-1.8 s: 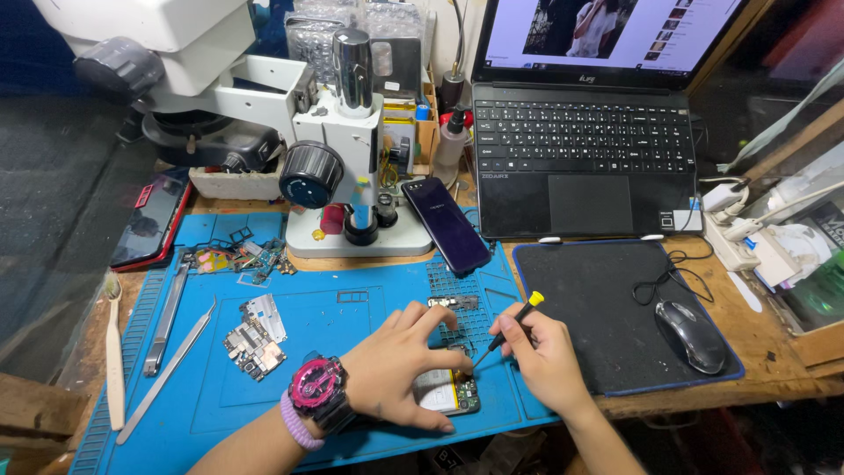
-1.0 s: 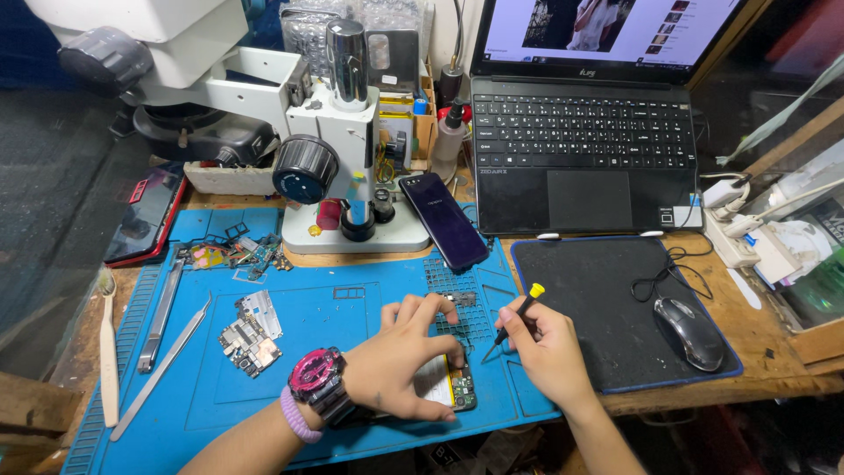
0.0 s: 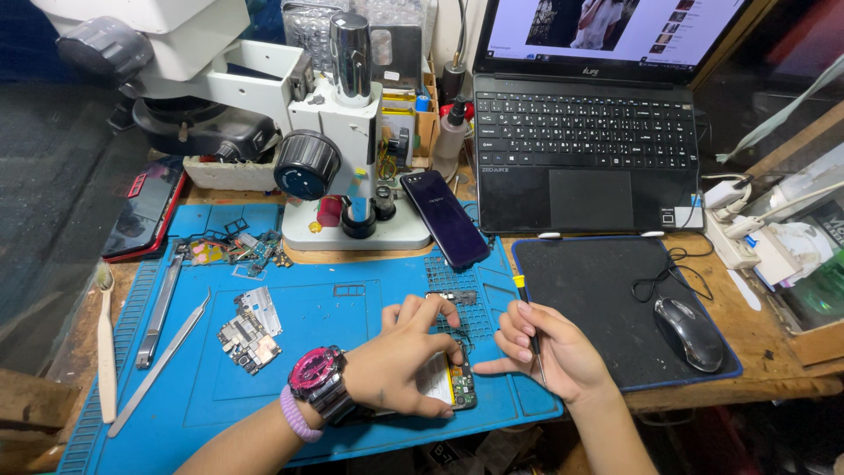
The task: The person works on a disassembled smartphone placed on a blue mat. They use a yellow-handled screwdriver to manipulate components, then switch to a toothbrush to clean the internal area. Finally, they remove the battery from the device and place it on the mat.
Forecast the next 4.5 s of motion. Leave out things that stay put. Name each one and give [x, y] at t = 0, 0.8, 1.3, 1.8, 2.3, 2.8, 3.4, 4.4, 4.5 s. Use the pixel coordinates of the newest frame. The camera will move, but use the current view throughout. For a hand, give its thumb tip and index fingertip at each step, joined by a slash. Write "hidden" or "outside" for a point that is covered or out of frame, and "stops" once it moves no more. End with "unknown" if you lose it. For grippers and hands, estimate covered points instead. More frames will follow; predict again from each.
yellow-capped black screwdriver: [531, 329] [532, 328] [533, 329] [532, 330] [533, 328] [532, 329] [532, 329] [586, 286] [573, 285]
right hand: [522, 298]/[533, 333] [523, 300]/[536, 333] [525, 299]/[535, 332] [525, 299]/[537, 333] [527, 299]/[540, 331] [527, 298]/[538, 330] [526, 299]/[540, 330] [569, 282]/[570, 273] [558, 286]/[559, 273]

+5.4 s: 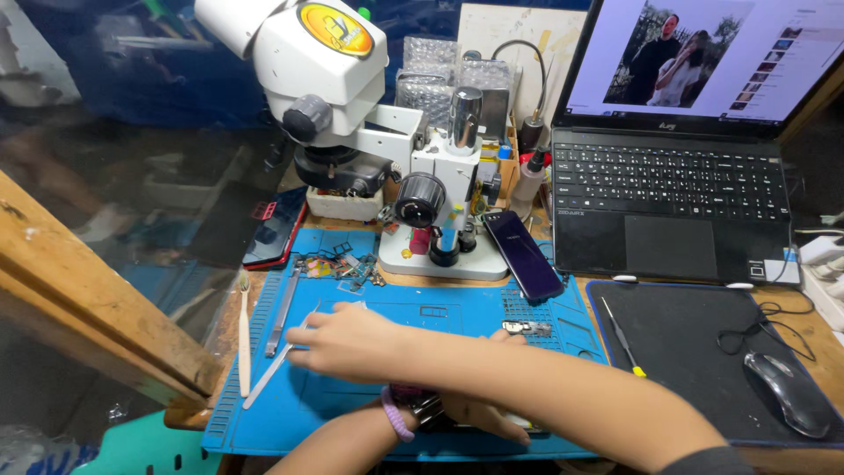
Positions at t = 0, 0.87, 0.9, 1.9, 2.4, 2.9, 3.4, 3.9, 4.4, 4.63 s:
curved metal tweezers: [282, 356] [334, 340] [347, 333] [631, 445] [618, 437] [612, 435] [597, 450] [615, 454] stops
left hand: [520, 445]/[537, 380] [512, 441]/[529, 386] [512, 441]/[529, 386] [530, 452]/[544, 395] stops
right hand: [322, 366]/[303, 358] [343, 356]/[327, 346] [354, 350]/[336, 341] [605, 447]/[622, 418] [587, 438]/[606, 412] [581, 438]/[599, 410] [572, 456]/[591, 439] [590, 449]/[596, 431] [595, 446]/[600, 422] [588, 444]/[595, 421]

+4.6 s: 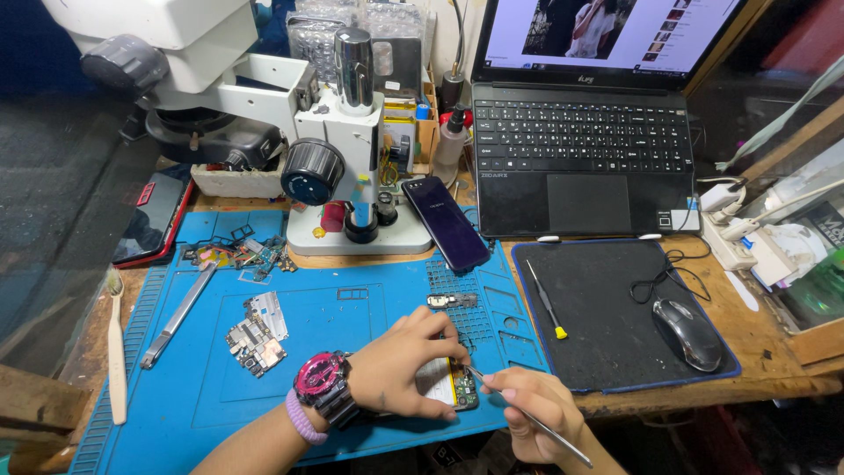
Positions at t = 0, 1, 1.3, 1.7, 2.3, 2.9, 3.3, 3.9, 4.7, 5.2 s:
curved metal tweezers: [529, 416] [533, 352] [538, 353] [538, 356] [534, 360] [534, 361] [532, 365] [528, 395] [517, 416] [521, 424]
left hand: [450, 419]/[464, 368] [451, 378]/[463, 369] stops
right hand: [506, 411]/[512, 388] [531, 348]/[524, 318] [535, 351]/[531, 322] [533, 354]/[529, 324] [527, 357]/[522, 328] [525, 359]/[523, 329] [521, 366]/[519, 340] [507, 396]/[508, 369] [487, 414]/[494, 388] [493, 416]/[499, 393]

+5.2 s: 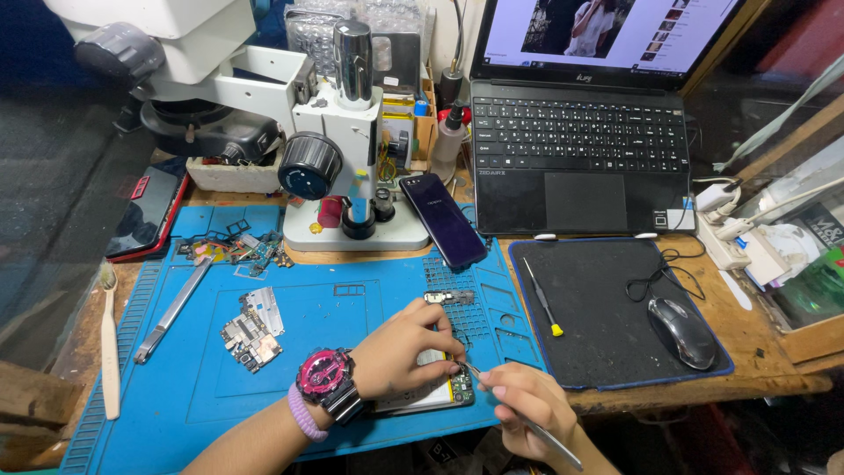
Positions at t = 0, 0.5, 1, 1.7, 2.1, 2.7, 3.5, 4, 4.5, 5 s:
curved metal tweezers: [524, 417] [526, 409] [539, 408] [576, 300] stops
cream toothbrush: [109, 343] [109, 343] [109, 343] [109, 343] [109, 343] [118, 314] [506, 298] stops
right hand: [495, 409]/[502, 386] [502, 404]/[508, 383] [512, 401]/[519, 379] [561, 292]/[571, 275] [411, 309]/[403, 283] [114, 392]/[116, 388] [530, 242]/[516, 247] stops

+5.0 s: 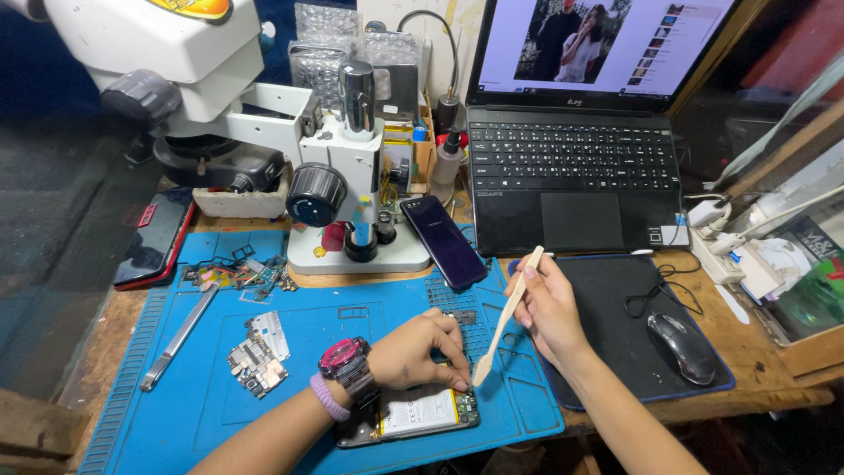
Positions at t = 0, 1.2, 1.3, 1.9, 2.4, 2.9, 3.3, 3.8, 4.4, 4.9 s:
cream toothbrush: [508, 314] [498, 328] [495, 336] [500, 323] [493, 336] [531, 305] [530, 312] [531, 320] [525, 322] [524, 326]
left hand: [462, 394]/[468, 380] [462, 394]/[469, 378] [463, 391]/[469, 376] [460, 385]/[460, 363] [461, 379]/[460, 366] [445, 409]/[455, 399] [447, 405]/[460, 398] [457, 446]/[461, 395] stops
right hand: [531, 265]/[518, 269] [515, 277]/[506, 284] [507, 283]/[499, 287] [526, 277]/[517, 281] [510, 285]/[504, 287] [570, 265]/[559, 269] [567, 269]/[554, 273] [569, 275]/[555, 277] [561, 279]/[548, 280] [554, 281]/[542, 281]

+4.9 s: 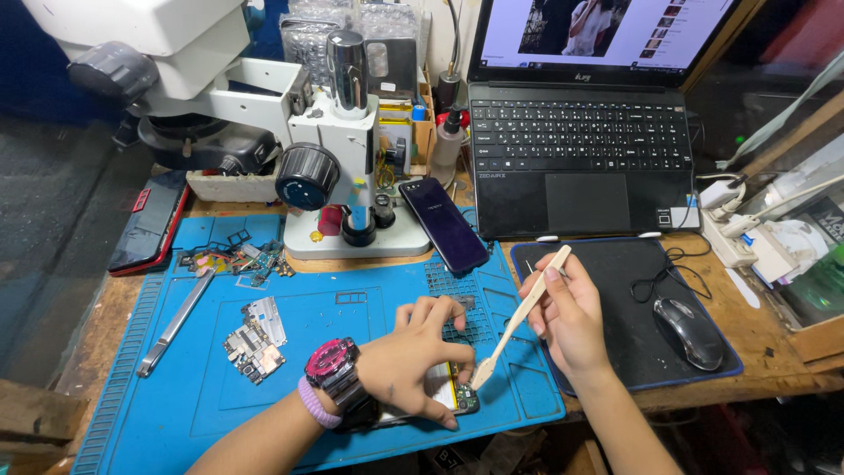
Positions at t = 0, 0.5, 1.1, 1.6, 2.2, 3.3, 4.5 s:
cream toothbrush: [521, 314] [494, 332] [501, 320] [597, 323] [553, 344] stops
left hand: [450, 434]/[461, 383] [443, 434]/[448, 388] [443, 435]/[447, 387] [419, 423]/[448, 355] [360, 381]/[360, 354] [363, 359]/[367, 362] [381, 359]/[371, 357]
right hand: [553, 267]/[540, 267] [513, 282]/[505, 284] [523, 271]/[516, 276] [561, 266]/[553, 254] [424, 369]/[419, 355] [437, 358]/[430, 353] [436, 355]/[434, 348]

